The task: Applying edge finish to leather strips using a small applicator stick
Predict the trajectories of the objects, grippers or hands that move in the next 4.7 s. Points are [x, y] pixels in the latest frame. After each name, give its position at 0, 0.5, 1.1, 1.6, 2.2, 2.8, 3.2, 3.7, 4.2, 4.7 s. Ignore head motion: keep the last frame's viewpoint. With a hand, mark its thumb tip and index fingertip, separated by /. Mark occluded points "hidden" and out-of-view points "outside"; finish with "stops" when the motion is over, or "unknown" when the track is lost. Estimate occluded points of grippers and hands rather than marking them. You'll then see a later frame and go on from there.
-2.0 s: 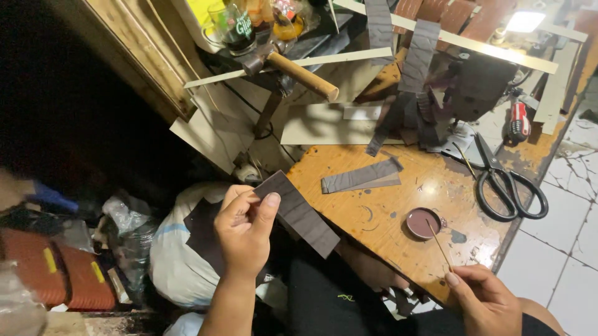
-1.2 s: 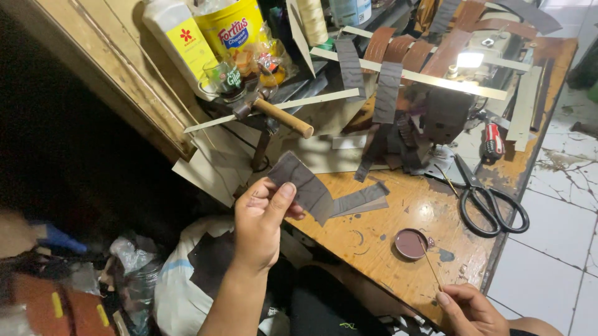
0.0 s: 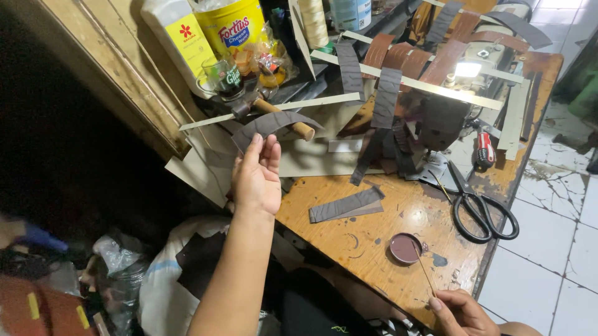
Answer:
dark brown leather strip: [346, 203] [346, 203] [346, 203] [346, 203] [346, 203] [346, 203] [337, 207] [327, 231] [344, 272] [361, 287]
thin wooden applicator stick: [424, 271] [425, 270] [424, 270] [423, 269] [421, 269] [421, 270] [421, 270] [433, 272] [422, 286] [431, 291]
left hand: [258, 137]/[254, 144] [265, 145]/[266, 150] [268, 148]/[271, 153] [274, 153]/[276, 157] [308, 185]/[318, 191] [329, 224]/[324, 208] [321, 213]/[321, 206] [307, 230]/[304, 218] [317, 260]/[316, 246] [329, 294]/[329, 279]
right hand: [433, 300]/[437, 293] [432, 301]/[437, 292] [433, 300]/[437, 293] [433, 299]/[437, 292] [431, 300]/[433, 293] [433, 301]/[433, 293] [433, 301]/[433, 293] [440, 302]/[439, 297] [419, 308]/[415, 306] [432, 314]/[429, 309]

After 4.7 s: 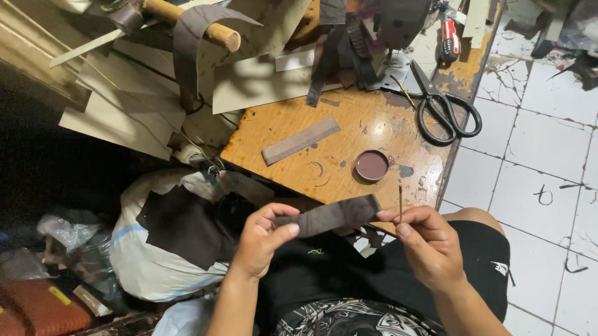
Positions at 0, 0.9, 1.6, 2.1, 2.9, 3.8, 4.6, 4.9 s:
dark brown leather strip: [329, 217] [341, 232] [338, 239] [343, 245] [336, 258] [330, 248] [344, 248] [343, 260]
thin wooden applicator stick: [401, 206] [379, 224] [399, 194] [381, 248] [357, 267] [357, 259] [366, 258] [367, 264]
left hand: [298, 229]/[296, 214] [336, 222]/[335, 213] [329, 221]/[331, 212] [339, 229]/[345, 233] [336, 258]/[339, 254] [334, 253]/[332, 242] [342, 237]/[343, 236] [342, 243]/[344, 240]
right hand: [403, 228]/[400, 224] [384, 248]/[379, 245] [398, 220]/[403, 214] [353, 237]/[354, 235] [339, 255]/[338, 256] [339, 246]/[334, 243] [348, 237]/[348, 243] [348, 242]/[347, 247]

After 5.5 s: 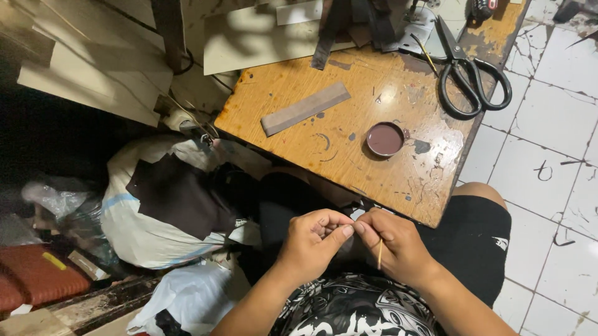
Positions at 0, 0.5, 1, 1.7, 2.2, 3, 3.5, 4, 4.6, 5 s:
dark brown leather strip: [349, 246] [350, 249] [344, 248] [347, 249] [352, 246] [352, 240] [353, 245] [354, 251] [350, 264] [339, 266]
thin wooden applicator stick: [380, 252] [393, 241] [397, 214] [390, 241] [399, 240] [407, 238] [408, 247] [397, 246] [409, 258] [392, 254]
left hand: [351, 228]/[351, 225] [352, 227]/[352, 220] [355, 230]/[351, 218] [350, 226]/[352, 229] [353, 232]/[352, 232] [352, 237]/[351, 235] [354, 243]/[350, 237] [351, 239]/[343, 245] [352, 243]/[339, 252] [344, 246]/[339, 249]
right hand: [359, 227]/[358, 235] [360, 228]/[356, 230] [358, 230]/[357, 227] [359, 228]/[353, 225] [362, 230]/[355, 223] [364, 233]/[358, 226] [365, 236]/[359, 229] [361, 239]/[353, 233] [361, 246]/[354, 240] [354, 248]/[343, 239]

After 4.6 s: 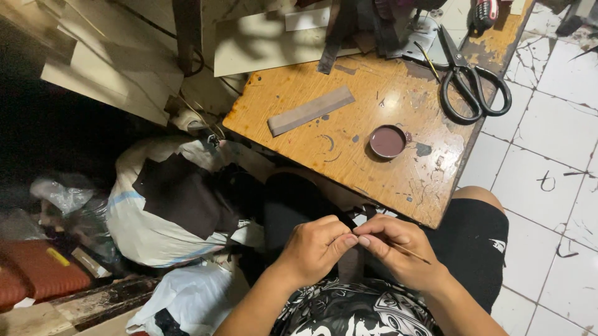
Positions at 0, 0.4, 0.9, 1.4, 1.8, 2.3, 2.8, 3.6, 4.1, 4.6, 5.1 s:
dark brown leather strip: [351, 258] [341, 259] [340, 245] [349, 243] [354, 214] [338, 227] [334, 224] [339, 223] [281, 206] [262, 162] [281, 176]
thin wooden applicator stick: [409, 253] [393, 249] [399, 234] [407, 235] [417, 223] [400, 240] [401, 234] [416, 229] [429, 218] [442, 168] [424, 164]
left hand: [354, 237]/[341, 246] [346, 239]/[341, 243] [345, 224]/[348, 220] [356, 222]/[357, 212] [353, 224]/[350, 205] [318, 193]/[319, 184] [297, 184]/[303, 190] [310, 193]/[308, 180] [243, 183]/[250, 182] [258, 203]/[248, 189] [291, 194]/[280, 177]
right hand: [363, 240]/[356, 235] [356, 242]/[345, 233] [359, 227]/[351, 216] [365, 225]/[361, 213] [383, 213]/[371, 196] [358, 246]/[354, 235] [359, 243]/[360, 242] [367, 238]/[360, 232] [380, 229]/[375, 219] [437, 189]/[414, 180] [426, 191]/[418, 187]

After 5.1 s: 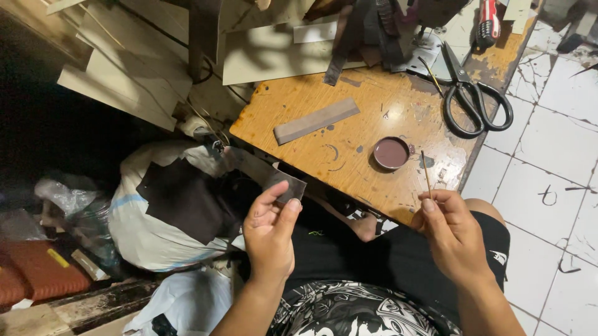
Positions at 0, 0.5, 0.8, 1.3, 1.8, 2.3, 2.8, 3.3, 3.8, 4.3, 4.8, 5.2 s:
dark brown leather strip: [286, 186] [301, 190] [303, 189] [298, 190] [279, 200] [286, 194] [297, 200] [300, 204] stops
thin wooden applicator stick: [426, 177] [390, 189] [383, 188] [419, 193] stops
large black scissors: [467, 91] [467, 91] [467, 91] [467, 91] [462, 94] [508, 178] [367, 247] [366, 251] stops
left hand: [295, 203]/[285, 186] [312, 207]/[300, 182] [311, 205]/[316, 194] [312, 207]/[315, 194] [309, 211]/[305, 188] [310, 206]/[307, 181] [334, 215]/[328, 187] [344, 213]/[341, 190] stops
right hand: [428, 204]/[420, 200] [408, 212]/[400, 196] [405, 207]/[403, 201] [438, 170]/[442, 164] [469, 118]/[484, 112] [454, 207]/[465, 216] [351, 261]/[362, 268] [349, 266]/[364, 272] [353, 262]/[354, 269] [353, 261]/[364, 277] stops

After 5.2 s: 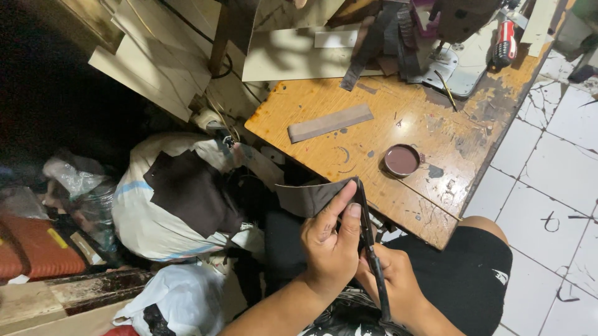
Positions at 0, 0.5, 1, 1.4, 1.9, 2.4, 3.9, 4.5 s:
dark brown leather strip: [312, 198] [313, 198] [313, 197] [314, 197] [314, 197] [314, 198] [297, 194] [309, 188]
thin wooden applicator stick: [428, 199] [428, 199] [428, 199] [428, 199] [428, 199] [428, 199] [428, 199] [406, 190]
large black scissors: [371, 249] [371, 249] [371, 249] [371, 249] [370, 249] [370, 250] [455, 140] [459, 146]
left hand: [355, 209]/[352, 187] [355, 209]/[352, 188] [356, 208]/[353, 187] [358, 209]/[355, 188] [357, 209]/[355, 188] [356, 210]/[356, 191] [304, 206]/[301, 187] [309, 199]/[310, 182]
right hand: [357, 260]/[371, 276] [355, 262]/[375, 276] [355, 260]/[362, 274] [355, 261]/[373, 276] [352, 259]/[367, 275] [351, 261]/[370, 275] [450, 163]/[462, 154] [423, 215]/[416, 193]

